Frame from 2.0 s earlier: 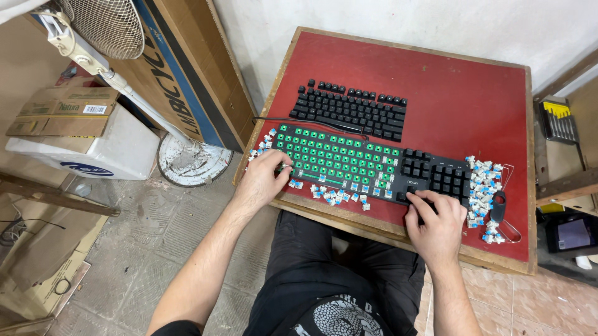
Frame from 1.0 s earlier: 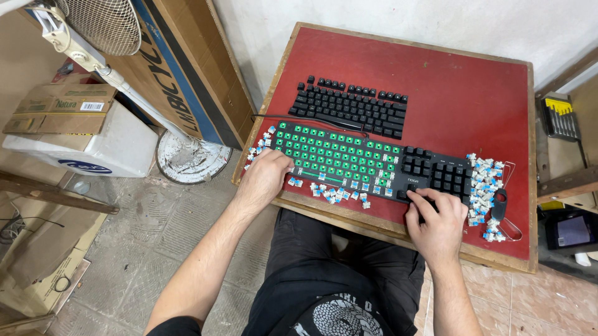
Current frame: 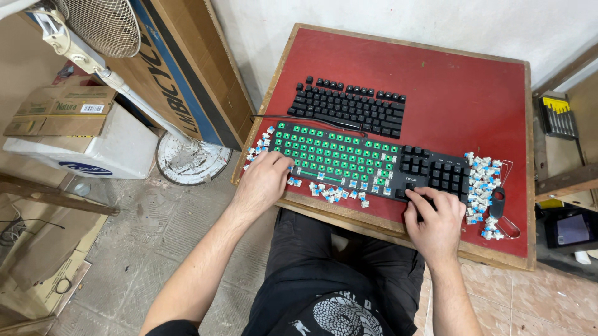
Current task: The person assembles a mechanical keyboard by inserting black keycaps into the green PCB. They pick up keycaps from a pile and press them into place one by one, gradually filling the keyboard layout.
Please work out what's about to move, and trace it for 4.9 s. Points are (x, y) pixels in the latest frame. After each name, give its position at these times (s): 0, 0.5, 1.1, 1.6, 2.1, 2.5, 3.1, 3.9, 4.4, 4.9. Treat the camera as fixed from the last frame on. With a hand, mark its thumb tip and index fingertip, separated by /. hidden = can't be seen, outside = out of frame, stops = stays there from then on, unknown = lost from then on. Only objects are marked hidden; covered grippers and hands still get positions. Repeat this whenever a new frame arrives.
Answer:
small black keycap: (292, 111) (292, 111) (292, 111) (292, 111) (292, 111) (292, 111) (292, 111) (290, 111) (284, 111) (272, 154)
blue and white key switch: (291, 181) (280, 174) (280, 165) (280, 166) (278, 165) stops
blue and white key switch: (297, 183) (297, 183) (297, 183) (297, 183) (297, 183) (271, 158) (276, 157) (281, 155) stops
left hand: (288, 170)/(290, 168) (281, 177)/(281, 175) (277, 168)/(278, 169) (279, 167)/(279, 169) (294, 187)/(293, 181) (264, 164)/(267, 161) (265, 163)/(267, 163) (278, 112)/(293, 109) (271, 112)/(278, 112) (270, 152)/(272, 152)

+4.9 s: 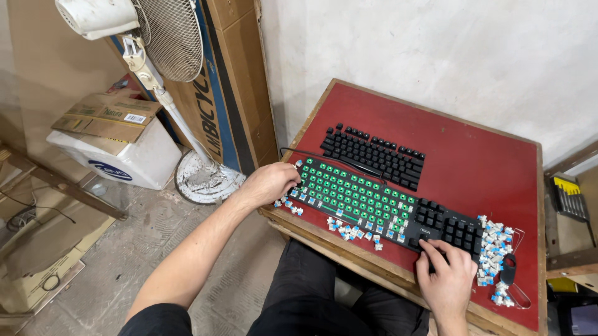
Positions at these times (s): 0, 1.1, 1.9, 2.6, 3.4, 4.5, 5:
small black keycap: (327, 153) (327, 153) (315, 150) (301, 196) (303, 196) hidden hidden
small black keycap: (335, 156) (335, 156) (335, 156) (335, 156) (332, 156) (304, 194) (307, 199)
left hand: (295, 183)/(297, 184) (314, 167)/(313, 167) (311, 151)/(314, 148) (301, 195)/(301, 197) (322, 156)/(334, 154) (306, 197)/(309, 200) (312, 205)/(308, 202)

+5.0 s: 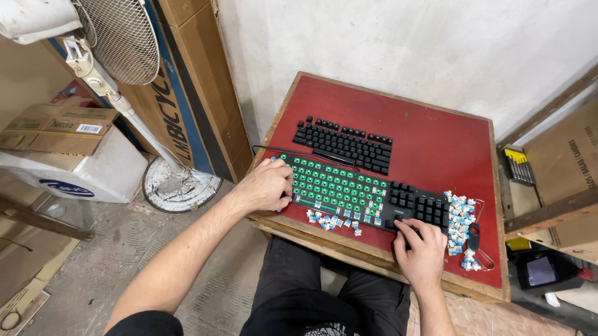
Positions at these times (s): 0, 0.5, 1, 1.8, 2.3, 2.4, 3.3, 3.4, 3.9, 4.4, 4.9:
black spacebar keycap: (334, 157) (338, 158) (337, 161) (326, 209) stops
left hand: (291, 199)/(287, 197) (319, 153)/(330, 152) (317, 154)/(324, 159) (314, 208)/(317, 205) (313, 209)/(316, 206) (314, 209)/(317, 205) (309, 208)/(313, 207) (307, 206)/(314, 205) stops

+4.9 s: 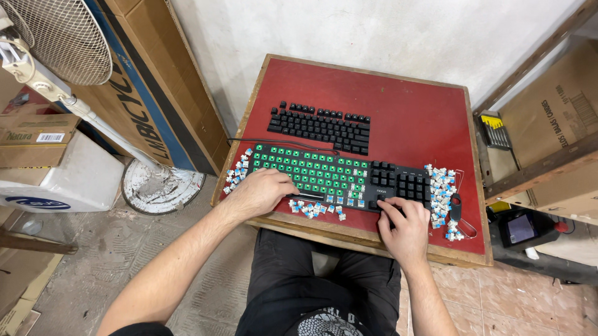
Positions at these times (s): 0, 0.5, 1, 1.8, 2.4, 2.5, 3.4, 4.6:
small black keycap: (338, 147) (338, 147) (338, 146) (341, 148) (343, 150) (341, 150) (332, 199) (331, 199)
left hand: (285, 194)/(294, 193) (294, 190)/(300, 192) (327, 149)/(329, 149) (336, 148)/(335, 149) (336, 146)/(337, 151) (333, 147)/(337, 150) (326, 203)/(330, 200) (344, 154)/(343, 151)

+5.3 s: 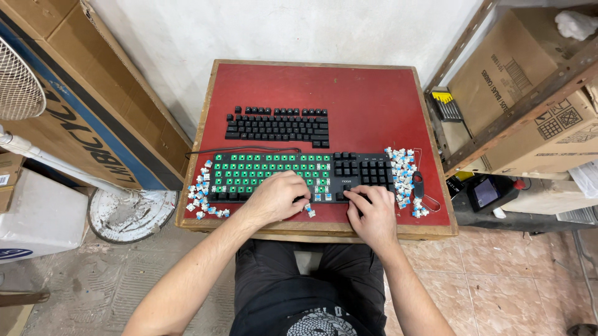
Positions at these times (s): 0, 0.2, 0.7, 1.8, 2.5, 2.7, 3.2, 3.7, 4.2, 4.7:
small black keycap: (317, 144) (317, 144) (317, 144) (311, 184) (318, 197) stops
small black keycap: (325, 144) (325, 144) (325, 144) (325, 144) (325, 144) (325, 144) (325, 144) (321, 154) (319, 170) (316, 174)
left hand: (305, 201)/(305, 200) (305, 200)/(305, 199) (312, 175)/(308, 172) (315, 189)/(315, 187) (318, 203)/(315, 200) (321, 186)/(317, 187) (323, 152)/(318, 150) (321, 158)/(319, 154) (321, 175)/(319, 170) (317, 179)/(316, 174)
right hand: (353, 201)/(345, 193) (353, 201)/(345, 194) (353, 202)/(346, 194) (354, 202)/(346, 194) (353, 201)/(346, 195) (353, 201)/(345, 194) (355, 202)/(346, 194) (340, 208)/(337, 196) (331, 197)/(327, 195) (331, 200)/(329, 198)

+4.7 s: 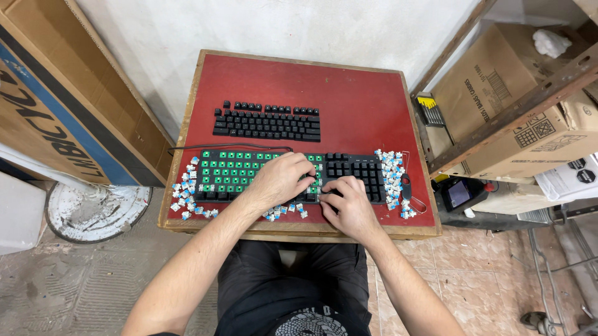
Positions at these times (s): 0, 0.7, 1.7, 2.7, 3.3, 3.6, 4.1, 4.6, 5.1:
small black keycap: (310, 175) (326, 193) (324, 193) (322, 198) (322, 198) (322, 198) hidden hidden hidden
blue and white key switch: hidden hidden hidden hidden hidden hidden (319, 208) (320, 188) (313, 189)
left hand: (310, 180)/(309, 175) (322, 196)/(321, 194) (317, 196)/(321, 189) (282, 197)/(279, 191) (277, 195)/(275, 190) stops
right hand: (323, 201)/(322, 199) (337, 197)/(332, 196) (327, 198)/(327, 186) (327, 205)/(321, 197) (332, 204)/(325, 197) (328, 215)/(324, 209) (323, 211)/(316, 205) (328, 191)/(322, 185) (317, 190)/(317, 189)

